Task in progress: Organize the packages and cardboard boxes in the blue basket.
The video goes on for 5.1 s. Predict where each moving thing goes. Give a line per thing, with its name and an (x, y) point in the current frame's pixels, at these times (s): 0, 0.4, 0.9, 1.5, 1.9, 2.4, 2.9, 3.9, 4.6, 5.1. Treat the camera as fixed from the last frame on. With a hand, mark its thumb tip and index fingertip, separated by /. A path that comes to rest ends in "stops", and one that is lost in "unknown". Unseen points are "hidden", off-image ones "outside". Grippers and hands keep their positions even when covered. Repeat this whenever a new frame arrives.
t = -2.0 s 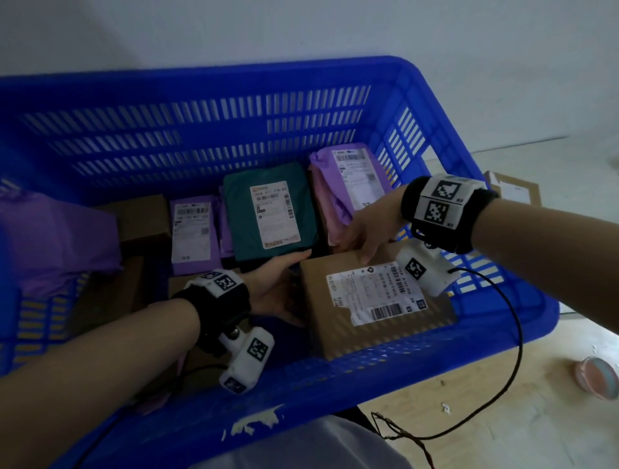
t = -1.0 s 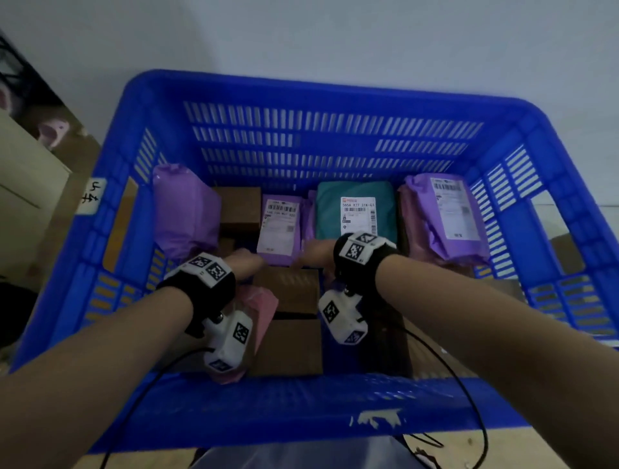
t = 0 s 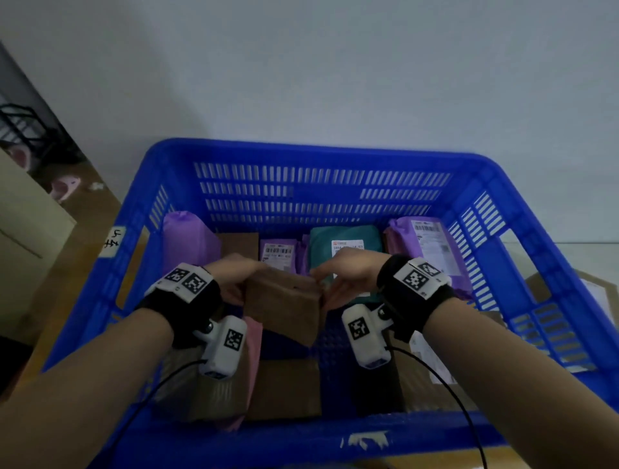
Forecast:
small flat cardboard box: (283, 306) (295, 221) (308, 158) (303, 220) (315, 301) (331, 311) (328, 322) (320, 331) stops
pink mailer bag: (251, 363) (251, 363) (251, 363) (251, 363) (251, 363) (251, 363) (251, 363) (257, 365) (249, 280) (288, 156)
left hand: (272, 267)/(257, 272) (264, 203)/(262, 200) (268, 131)/(277, 142) (273, 229)/(270, 192) (288, 300)/(294, 293) (307, 313)/(310, 310) (310, 329)/(311, 315) (257, 335)/(265, 327) (251, 252)/(261, 250) (243, 201)/(255, 170)
right hand: (312, 275)/(317, 286) (333, 222)/(332, 224) (340, 174)/(342, 164) (333, 222)/(333, 198) (341, 285)/(340, 284) (366, 305)/(369, 308) (361, 303)/(350, 305) (277, 349)/(283, 347) (272, 239)/(263, 245) (346, 127)/(333, 127)

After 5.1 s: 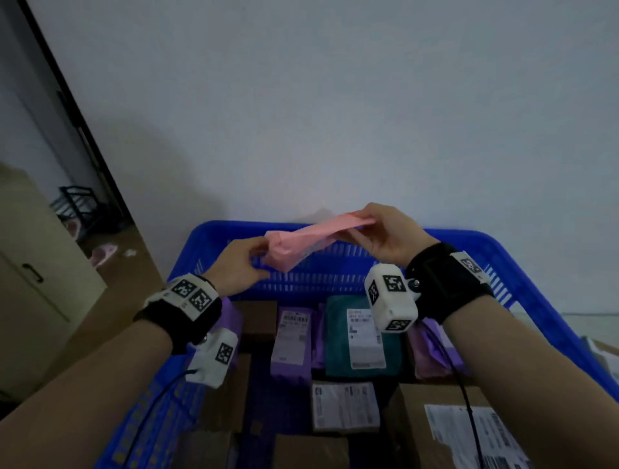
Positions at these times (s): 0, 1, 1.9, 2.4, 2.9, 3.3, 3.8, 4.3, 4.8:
pink mailer bag: (308, 240) (299, 273) (301, 314) (302, 332) stops
medium cardboard box with label: (310, 453) (310, 453) (310, 453) (310, 453) (310, 453) (315, 460) (304, 391) (317, 287) (313, 286)
left hand: (268, 273)/(279, 246) (269, 276)/(273, 281) (275, 334)/(275, 333) (286, 367)/(282, 370) (293, 434)/(279, 433) (298, 424)/(286, 436) (283, 346)/(267, 356) (293, 282)/(293, 279) (277, 273)/(283, 273)
right hand: (355, 214)/(344, 214) (333, 296)/(337, 272) (326, 337)/(332, 329) (318, 384)/(329, 397) (342, 450)/(353, 459) (328, 427)/(353, 449) (336, 345)/(348, 361) (350, 282)/(350, 290) (350, 280)/(353, 287)

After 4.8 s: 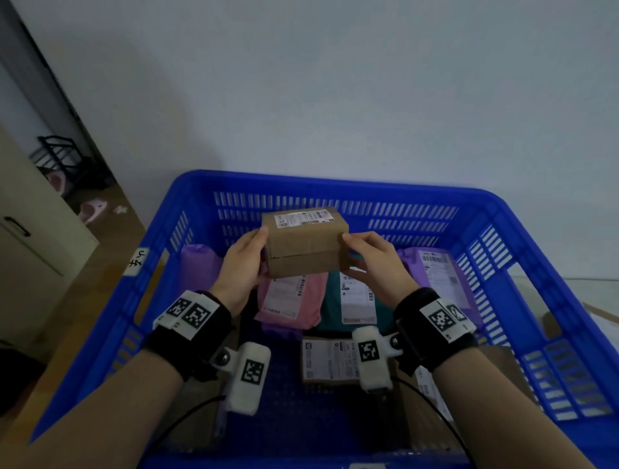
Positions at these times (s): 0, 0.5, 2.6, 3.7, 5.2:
medium cardboard box with label: (305, 242) (305, 247) (300, 399) (337, 410) (338, 413)
left hand: (265, 227)/(273, 228) (270, 243)/(264, 226) (279, 394)/(288, 393) (320, 408)/(319, 404) (226, 313)/(221, 317)
right hand: (344, 237)/(346, 244) (336, 248)/(339, 248) (325, 348)/(319, 347) (376, 364)/(343, 342) (206, 260)/(210, 256)

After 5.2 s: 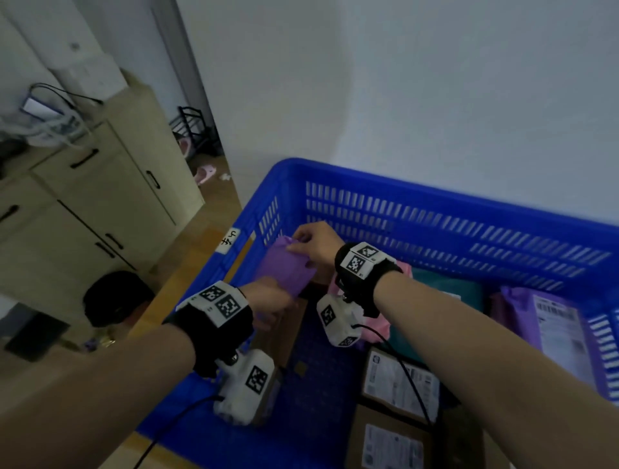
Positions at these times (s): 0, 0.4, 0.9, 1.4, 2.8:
purple wrapped package: (285, 268) (317, 247) (358, 251) (366, 274) (329, 380)
left hand: (294, 306)/(289, 308) (290, 245)/(293, 287) (345, 249)/(351, 252) (346, 291)/(340, 232) (311, 374)/(315, 357)
right hand: (286, 248)/(290, 246) (342, 230)/(348, 232) (394, 269)/(400, 269) (388, 276)/(406, 214) (349, 376)/(340, 368)

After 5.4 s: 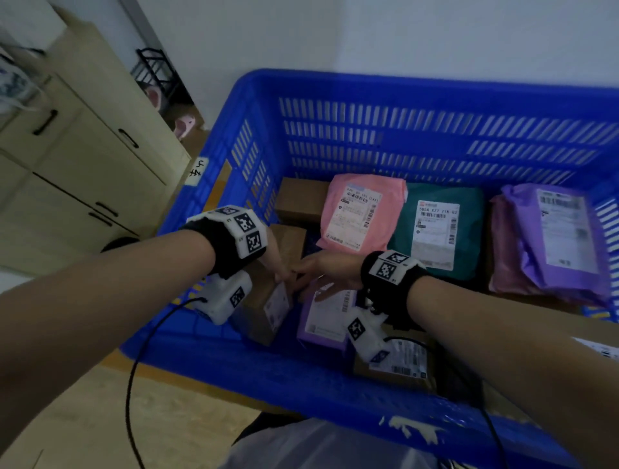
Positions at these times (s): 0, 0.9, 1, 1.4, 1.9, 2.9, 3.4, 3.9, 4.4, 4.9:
small taped cardboard box: (263, 305) (318, 229) (317, 229) (276, 277) (285, 305) (273, 320) stops
narrow cardboard box: (287, 244) (287, 244) (287, 244) (287, 244) (287, 244) (287, 244) (287, 244) (281, 242) (283, 242) (290, 223)
left hand: (283, 276)/(263, 267) (298, 207)/(304, 173) (304, 212)/(292, 194) (274, 255)/(255, 249) (275, 274)/(270, 264) unknown
right hand: (294, 268)/(290, 279) (343, 238)/(344, 208) (341, 236)/(339, 219) (305, 277)/(300, 282) (308, 309)/(304, 297) (304, 307)/(303, 301) (301, 278)/(305, 270) (280, 268)/(289, 266) (276, 262)/(287, 266) (289, 237)/(290, 238)

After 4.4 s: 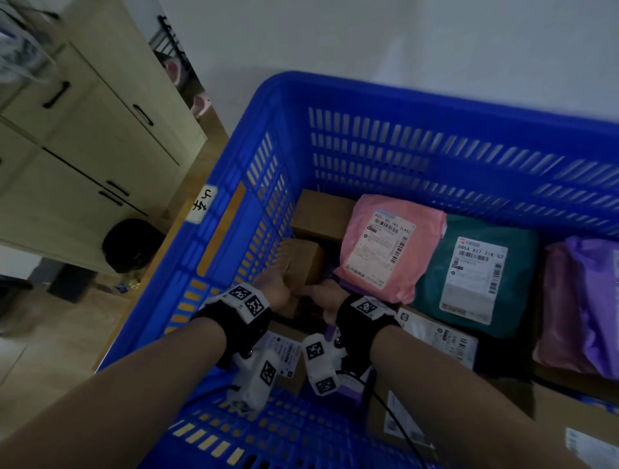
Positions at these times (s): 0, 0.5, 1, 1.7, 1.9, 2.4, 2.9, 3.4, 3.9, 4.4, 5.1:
narrow cardboard box: (297, 273) (307, 269) (374, 236) (367, 258) (379, 280) (384, 222) (334, 242) (305, 280) (302, 275) (310, 282) (310, 282)
left hand: (282, 286)/(281, 279) (293, 241)/(291, 254) (382, 218)/(356, 176) (346, 207)/(303, 148) (361, 269)/(369, 196) (360, 228)/(342, 209) (311, 245)/(309, 219) (300, 271)/(292, 272) (296, 268)/(293, 259) (326, 251)/(338, 247) (304, 244)/(285, 233)
right hand: (286, 289)/(298, 290) (304, 273)/(306, 269) (413, 219)/(390, 213) (391, 245)/(393, 200) (389, 268)/(384, 210) (411, 226)/(447, 192) (352, 262)/(362, 220) (315, 295)/(314, 271) (315, 284)/(316, 286) (353, 249)/(340, 233) (338, 249)/(336, 199)

